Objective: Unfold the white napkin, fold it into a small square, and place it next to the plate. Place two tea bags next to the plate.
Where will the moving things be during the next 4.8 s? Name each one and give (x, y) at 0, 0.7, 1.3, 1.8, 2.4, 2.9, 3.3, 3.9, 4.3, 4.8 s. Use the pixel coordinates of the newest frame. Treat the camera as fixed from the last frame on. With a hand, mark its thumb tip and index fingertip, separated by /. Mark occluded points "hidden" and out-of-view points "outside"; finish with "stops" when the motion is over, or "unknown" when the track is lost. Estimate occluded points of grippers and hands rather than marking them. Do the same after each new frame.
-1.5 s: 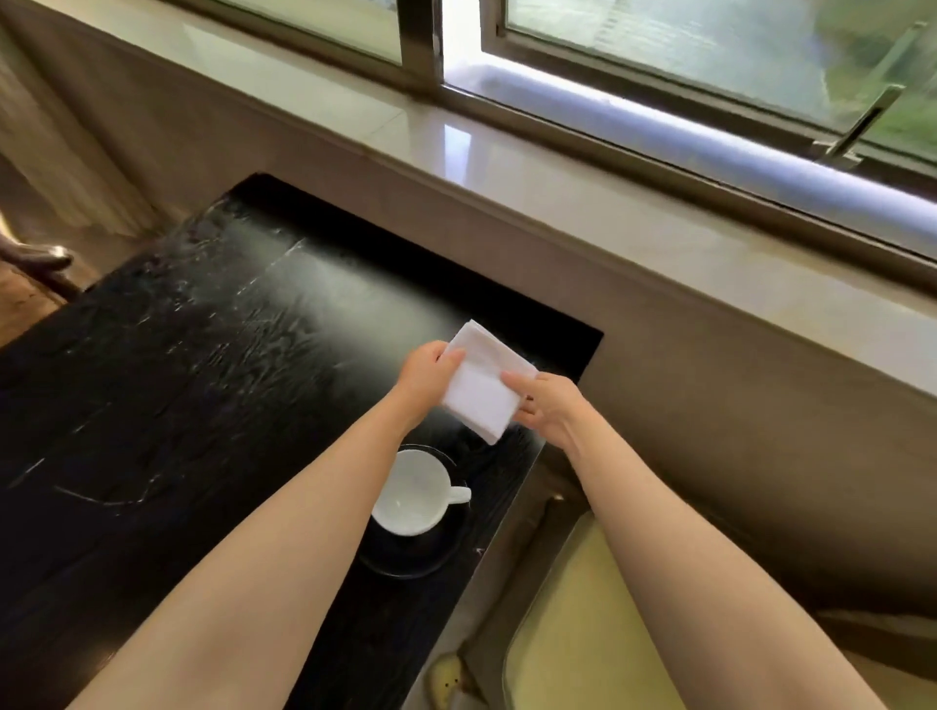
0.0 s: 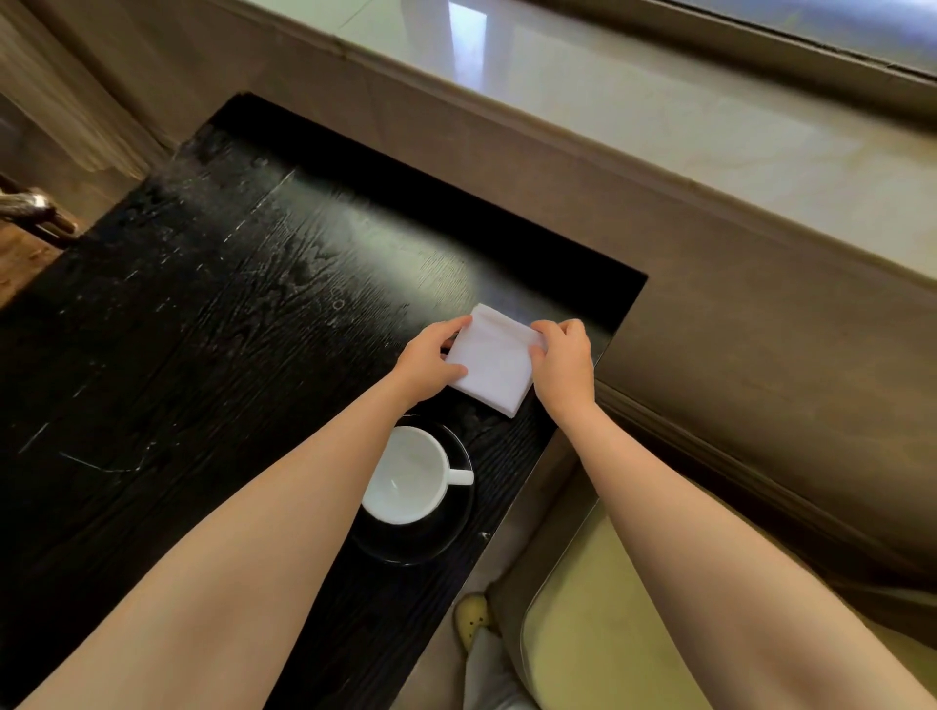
white folded napkin: (495, 360) (506, 344) stops
pale green tea bag: hidden outside outside outside outside outside outside (72, 699) (284, 648) (356, 603)
pale green tea bag: hidden hidden outside outside outside outside outside outside (257, 677) (343, 617)
left hand: (459, 372)/(467, 319) (187, 446)/(206, 432) outside outside outside outside outside outside/(72, 695) (246, 650)/(273, 617) (330, 602)/(348, 571)
right hand: (539, 340)/(538, 322) (307, 413)/(320, 383) outside outside outside outside outside outside/(70, 706) (268, 701)/(268, 612) (342, 641)/(365, 566)

